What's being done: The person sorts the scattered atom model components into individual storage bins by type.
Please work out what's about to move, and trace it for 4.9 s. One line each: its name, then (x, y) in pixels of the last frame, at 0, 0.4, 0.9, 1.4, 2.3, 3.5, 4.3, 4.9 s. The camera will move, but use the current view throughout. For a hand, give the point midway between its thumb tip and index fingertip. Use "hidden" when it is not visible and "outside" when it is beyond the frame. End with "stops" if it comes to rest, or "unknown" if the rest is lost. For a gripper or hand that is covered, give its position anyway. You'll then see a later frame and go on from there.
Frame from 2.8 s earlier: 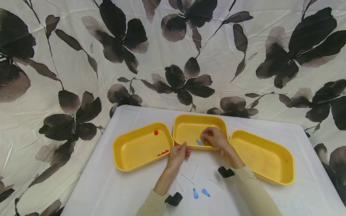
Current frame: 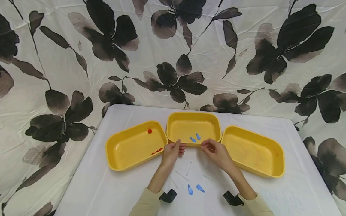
blue teardrop-shaped model piece: (200, 188) (200, 188) (200, 188) (200, 188) (199, 188) (200, 175) (201, 163) (202, 151)
right hand: (196, 146) (195, 153) (194, 162) (193, 172) (193, 184) (194, 173) (195, 161) (196, 150)

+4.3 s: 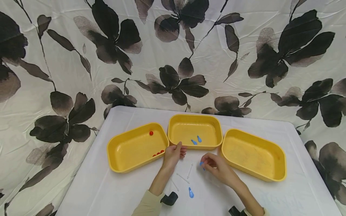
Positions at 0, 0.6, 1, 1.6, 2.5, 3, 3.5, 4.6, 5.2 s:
blue teardrop-shaped model piece: (203, 165) (203, 154) (203, 146) (203, 139) (202, 131) (200, 130) (200, 133) stops
right hand: (196, 164) (197, 152) (198, 145) (197, 137) (197, 128) (195, 129) (195, 132) (197, 132) (198, 134)

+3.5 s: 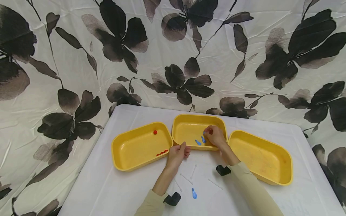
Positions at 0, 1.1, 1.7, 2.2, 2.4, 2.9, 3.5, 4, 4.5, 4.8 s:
right hand: (199, 132) (202, 132) (203, 135) (203, 137) (202, 139) (200, 145) (197, 154) (194, 163) (192, 171) (191, 177)

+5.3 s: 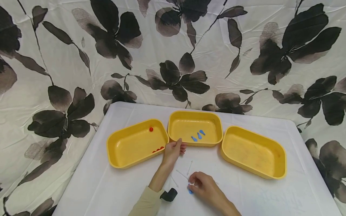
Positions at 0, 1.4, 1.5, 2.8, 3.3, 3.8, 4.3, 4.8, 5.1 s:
blue teardrop-shaped model piece: (190, 190) (189, 182) (189, 180) (193, 154) (193, 146) (192, 140) (191, 135) (189, 132) (187, 132)
right hand: (183, 182) (185, 181) (185, 180) (187, 154) (187, 146) (186, 139) (185, 134) (184, 132) (182, 133)

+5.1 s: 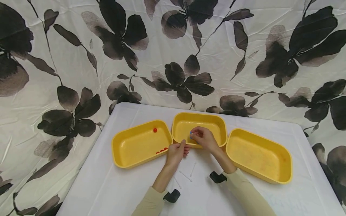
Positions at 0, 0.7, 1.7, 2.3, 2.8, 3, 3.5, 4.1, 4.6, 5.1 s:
right hand: (186, 134) (185, 135) (186, 136) (189, 136) (192, 136) (194, 136) (201, 138) (211, 141) (223, 144) (234, 146)

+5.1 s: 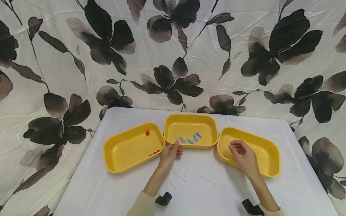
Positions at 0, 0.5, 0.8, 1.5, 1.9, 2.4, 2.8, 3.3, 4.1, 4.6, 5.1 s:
thin white connector stick: (171, 184) (171, 184) (171, 184) (171, 184) (171, 184) (171, 184) (173, 183) (173, 182) hidden hidden (170, 167)
left hand: (175, 144) (174, 151) (171, 154) (163, 164) (160, 169) (162, 173) (164, 173) (165, 173) (165, 174) (165, 173) (166, 166)
right hand: (224, 144) (234, 146) (240, 146) (260, 147) (268, 149) (274, 152) (275, 153) (272, 153) stops

